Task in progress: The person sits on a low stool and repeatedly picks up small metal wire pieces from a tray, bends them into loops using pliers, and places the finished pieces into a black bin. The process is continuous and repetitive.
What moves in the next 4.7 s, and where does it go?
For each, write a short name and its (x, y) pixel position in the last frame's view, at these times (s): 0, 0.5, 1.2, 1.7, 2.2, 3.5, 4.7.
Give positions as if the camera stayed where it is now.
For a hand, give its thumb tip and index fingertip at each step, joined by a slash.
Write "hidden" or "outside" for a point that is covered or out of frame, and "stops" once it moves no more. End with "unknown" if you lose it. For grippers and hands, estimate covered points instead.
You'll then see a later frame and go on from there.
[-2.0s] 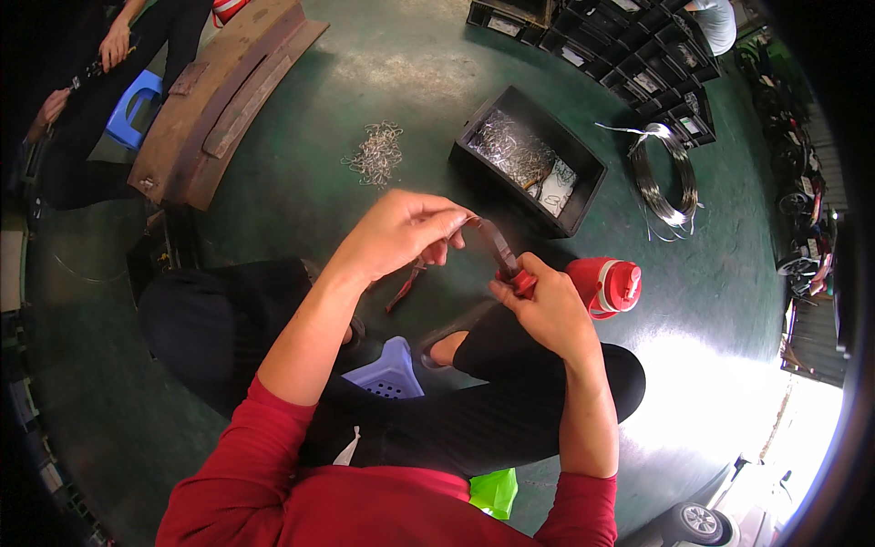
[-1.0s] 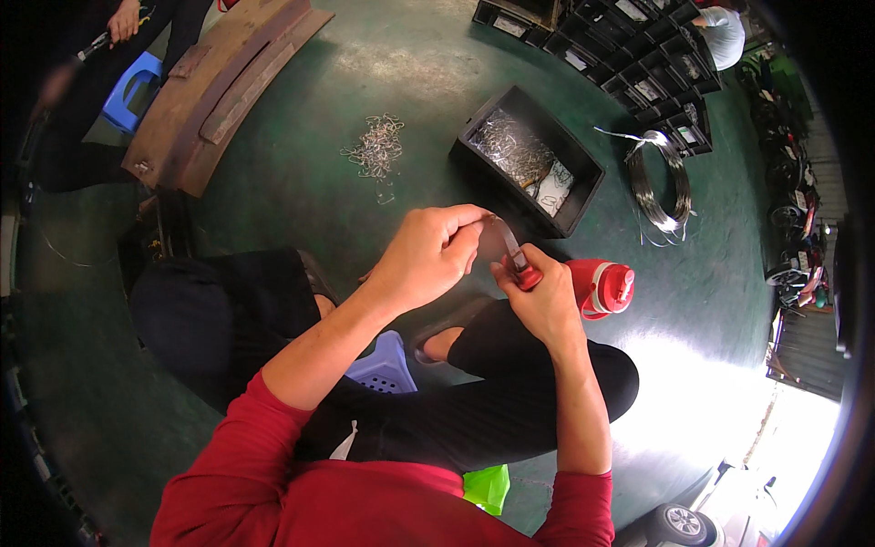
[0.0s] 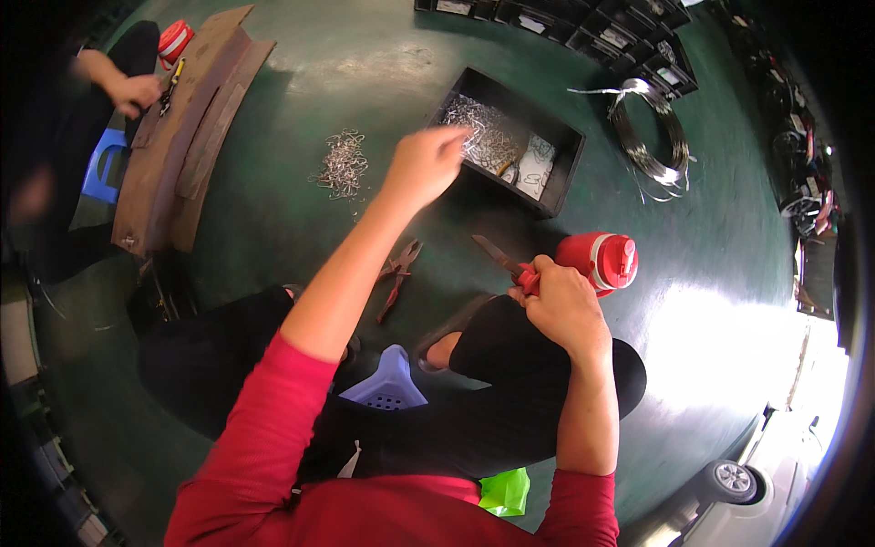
red-handled pliers: (525, 276) (532, 299) (525, 282) (517, 261) (497, 267) (504, 269) (510, 253)
small metal wire piece: hidden hidden (387, 199) (434, 178) (445, 208) (458, 224) (455, 212)
left hand: (463, 144)/(468, 132) (360, 171)/(358, 170) (386, 202)/(383, 201) (427, 193)/(441, 185) (427, 215)/(440, 204) (434, 237)/(460, 221) (437, 233)/(453, 208)
right hand: (517, 292)/(536, 282) (541, 311)/(549, 297) (521, 292)/(537, 282) (488, 273)/(504, 267) (468, 282)/(488, 274) (477, 287)/(489, 272) (488, 254)/(490, 237)

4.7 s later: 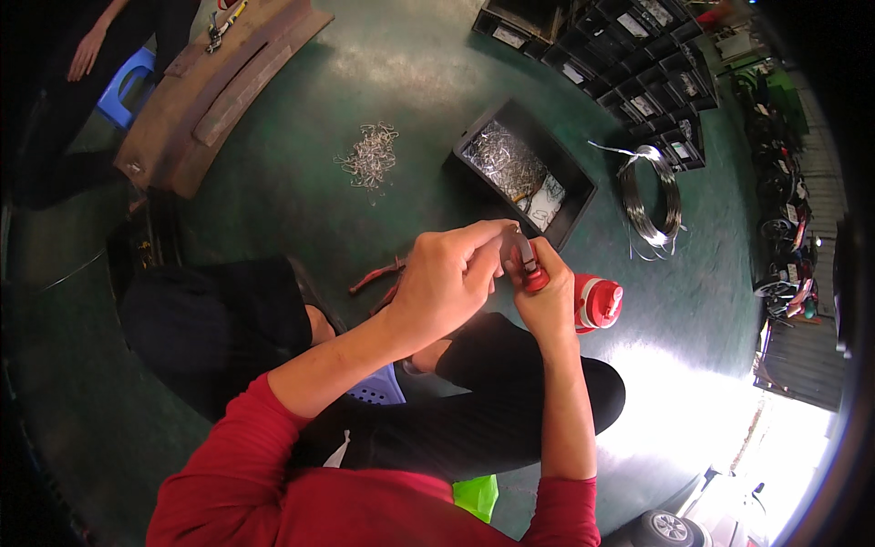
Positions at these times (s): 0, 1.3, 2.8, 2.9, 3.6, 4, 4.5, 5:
red-handled pliers: (533, 273) (478, 283) (472, 287) (471, 287) (481, 286) (461, 272) (468, 277) (486, 279)
small metal wire piece: (514, 226) (452, 184) (449, 200) (449, 200) (466, 200) (434, 190) (451, 194) (456, 194)
left hand: (496, 240)/(511, 221) (449, 183)/(466, 165) (453, 192)/(474, 182) (453, 198)/(475, 187) (456, 196)/(475, 187) (434, 189)/(450, 179) (441, 186)/(461, 176) (439, 183)/(465, 170)
right hand: (513, 270)/(520, 255) (461, 310)/(449, 285) (471, 294)/(447, 288) (469, 296)/(450, 292) (464, 313)/(458, 286) (453, 316)/(459, 268) (466, 328)/(449, 279) (472, 315)/(463, 290)

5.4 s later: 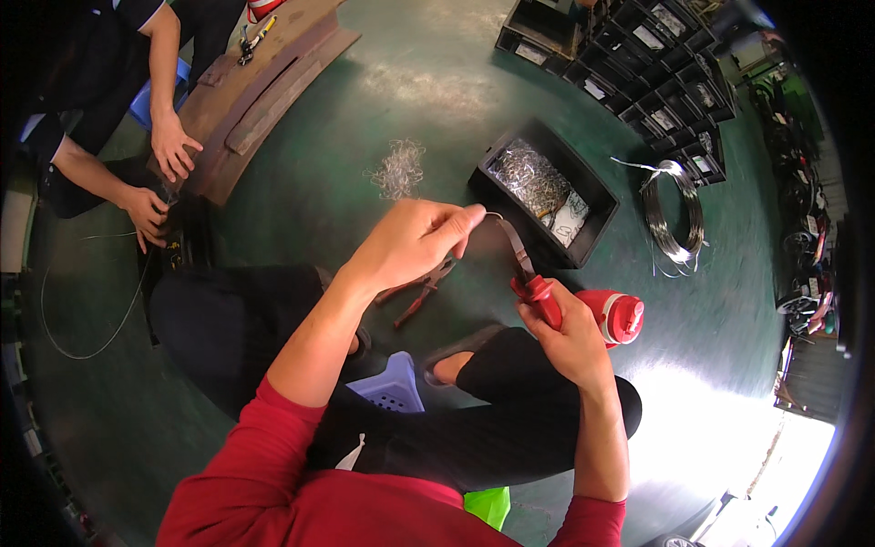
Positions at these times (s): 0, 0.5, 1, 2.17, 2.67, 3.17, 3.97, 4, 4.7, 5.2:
red-handled pliers: (533, 286) (549, 280) (557, 277) (523, 292) (531, 291) (535, 294) (528, 297) (529, 300) (547, 346) (528, 357)
small metal wire piece: (492, 213) (495, 216) (494, 220) (487, 227) (491, 231) (497, 236) (496, 238) (493, 236) hidden hidden
left hand: (473, 213)/(444, 256) (482, 211)/(456, 264) (477, 213)/(451, 264) (474, 231)/(493, 229) (478, 238)/(498, 239) (487, 242)/(510, 245) (482, 240)/(504, 241) (480, 238)/(501, 239) (442, 228)/(444, 227) (391, 192)/(381, 167)
right hand: (523, 309)/(531, 292) (564, 312)/(563, 264) (579, 298)/(577, 251) (515, 319)/(519, 296) (523, 313)/(528, 293) (516, 310)/(520, 290) (520, 325)/(518, 309) (523, 334)/(519, 321) (543, 367)/(553, 349) (534, 371)/(545, 355)

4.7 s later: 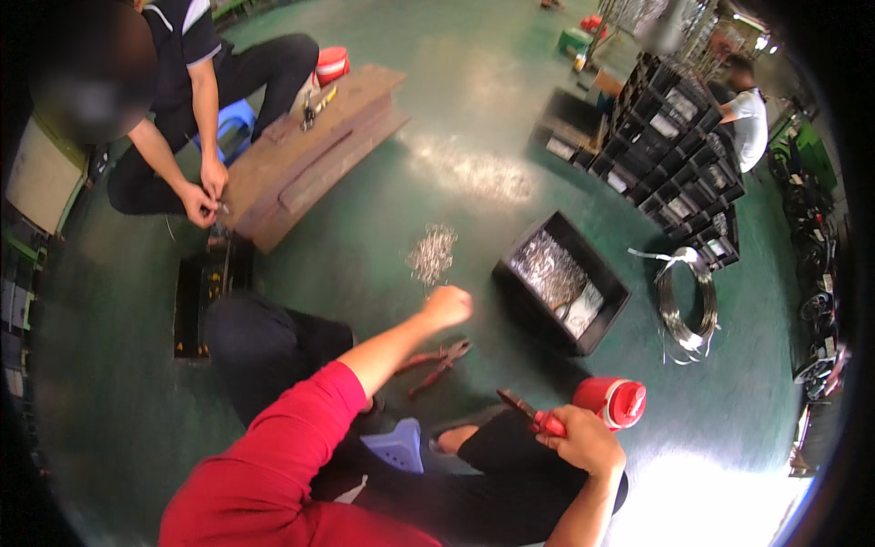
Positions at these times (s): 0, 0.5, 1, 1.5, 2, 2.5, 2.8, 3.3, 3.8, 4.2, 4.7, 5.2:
red-handled pliers: (544, 421) (525, 431) (524, 428) (524, 441) (525, 426) (533, 418) (541, 398) (503, 328) (491, 349) (493, 354) (502, 350) (509, 347)
small metal wire piece: hidden hidden hidden hidden hidden (448, 237) (463, 220) (436, 264) (450, 286) (450, 291) (456, 296) (465, 305)
tangled bunch of wire pieces: (432, 254) (432, 254) (433, 254) (419, 260) (410, 263) stops
left hand: (464, 311)/(466, 310) (422, 272)/(416, 248) (413, 255)/(414, 251) (384, 262)/(388, 255) (425, 254)/(431, 249) (444, 240)/(441, 237) (458, 224)/(461, 220) (426, 262)/(443, 264) (441, 288)/(461, 287) (442, 293)/(461, 293) (447, 301)/(469, 298) (446, 313)/(462, 307)
right hand: (538, 439)/(549, 425) (530, 443)/(541, 430) (535, 430)/(539, 426) (532, 454)/(537, 436) (537, 426)/(541, 426) (541, 421)/(547, 417) (540, 413)/(546, 391) (485, 349)/(486, 332) (473, 365)/(472, 351) (475, 370)/(476, 360) (487, 363)/(494, 345) (503, 350)/(502, 333)

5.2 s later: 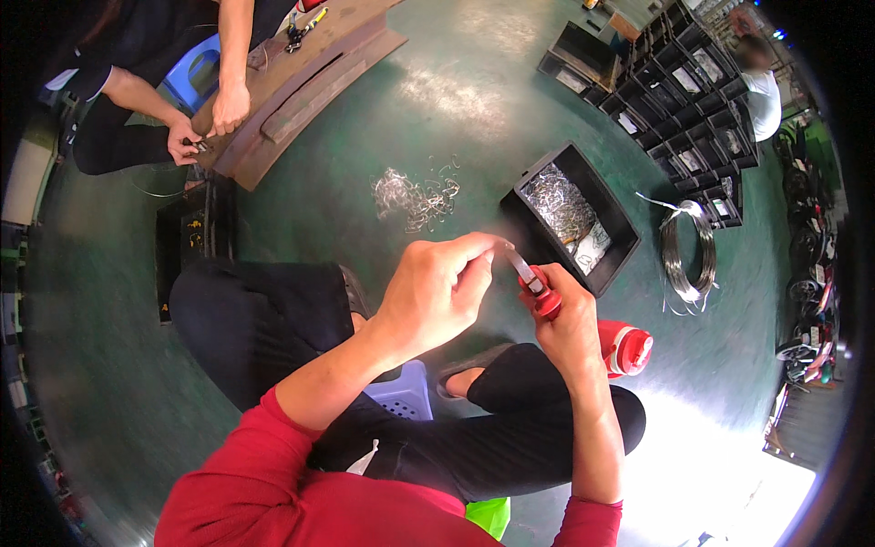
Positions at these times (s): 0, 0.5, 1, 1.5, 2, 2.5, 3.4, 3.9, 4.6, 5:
red-handled pliers: (540, 291) (541, 287) (515, 297) (499, 304) (527, 292) (531, 295) (527, 299) (539, 296) (534, 305) (540, 299)
small metal wire piece: (502, 245) (502, 244) (468, 202) (490, 216) (478, 225) (492, 228) (500, 231) (493, 240) (498, 247) (503, 247)
left hand: (480, 254)/(497, 247) (487, 255)/(502, 243) (460, 190)/(475, 184) (476, 209)/(498, 203) (461, 200)/(481, 209) (482, 237)/(487, 226) (480, 241)/(496, 228) (480, 245)/(499, 239) (487, 246)/(511, 247) (490, 256)/(508, 252)
right hand: (533, 295)/(533, 277) (538, 295)/(536, 267) (496, 315)/(488, 290) (488, 326)/(463, 309) (507, 303)/(517, 292) (509, 309)/(522, 290) (509, 313)/(514, 298) (542, 314)/(546, 284) (516, 318)/(521, 305) (522, 306)/(535, 294)

